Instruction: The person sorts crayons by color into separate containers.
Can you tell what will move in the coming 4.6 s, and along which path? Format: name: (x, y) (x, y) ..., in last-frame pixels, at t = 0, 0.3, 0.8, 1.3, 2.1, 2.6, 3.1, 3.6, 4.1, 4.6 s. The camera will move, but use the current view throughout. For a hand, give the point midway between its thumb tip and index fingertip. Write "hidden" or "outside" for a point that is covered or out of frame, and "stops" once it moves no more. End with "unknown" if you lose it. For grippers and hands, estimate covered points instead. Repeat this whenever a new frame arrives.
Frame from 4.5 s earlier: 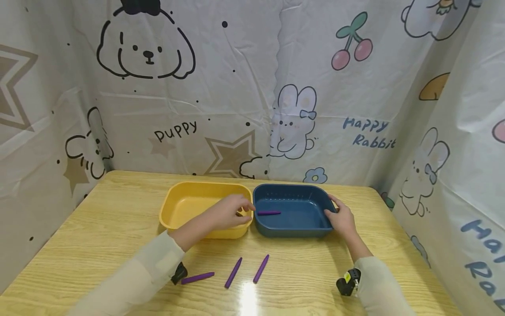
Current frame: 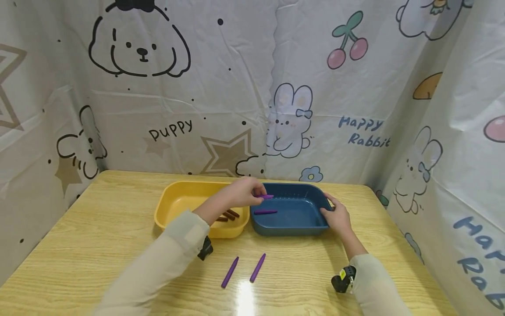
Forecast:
left hand: (263, 199) (267, 197) (269, 193) (268, 188) (257, 191) (251, 196) (245, 206) (240, 217) (237, 230) (239, 246)

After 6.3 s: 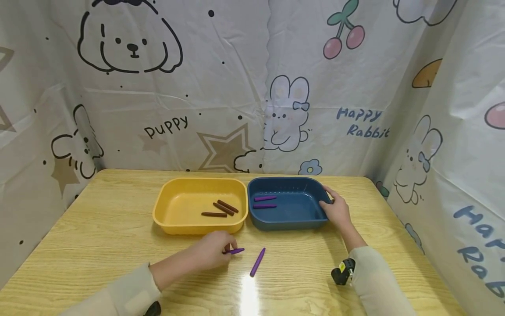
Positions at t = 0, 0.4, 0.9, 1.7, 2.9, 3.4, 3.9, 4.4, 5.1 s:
purple crayon: (232, 252) (234, 234) (242, 216) (259, 198) (266, 191) (265, 189) (265, 197) stops
left hand: (234, 252) (237, 235) (246, 217) (260, 199) (268, 192) (267, 189) (267, 190) (264, 193) (261, 202)

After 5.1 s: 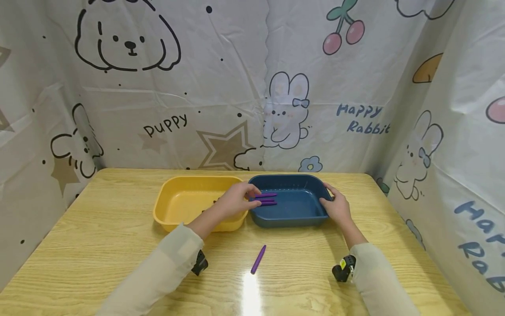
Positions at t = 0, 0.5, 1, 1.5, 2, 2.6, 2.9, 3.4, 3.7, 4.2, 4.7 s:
purple crayon: (259, 259) (259, 259) (259, 259) (259, 259) (259, 259) (258, 259) (259, 255) (261, 251) (262, 234) (263, 208) (267, 200)
left hand: (261, 199) (256, 207) (255, 222) (257, 230) (260, 245) (263, 253) (261, 254) (263, 250) (264, 234) (266, 209) (268, 201)

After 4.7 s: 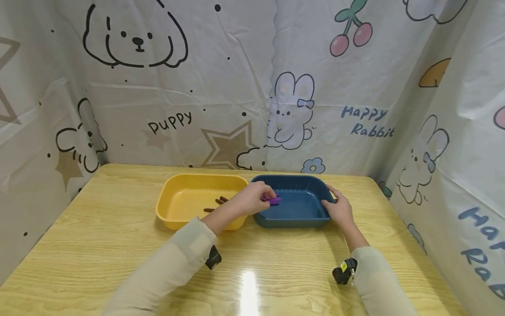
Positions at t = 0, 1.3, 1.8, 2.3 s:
purple crayon: (270, 200) (274, 199) (271, 211) (271, 211)

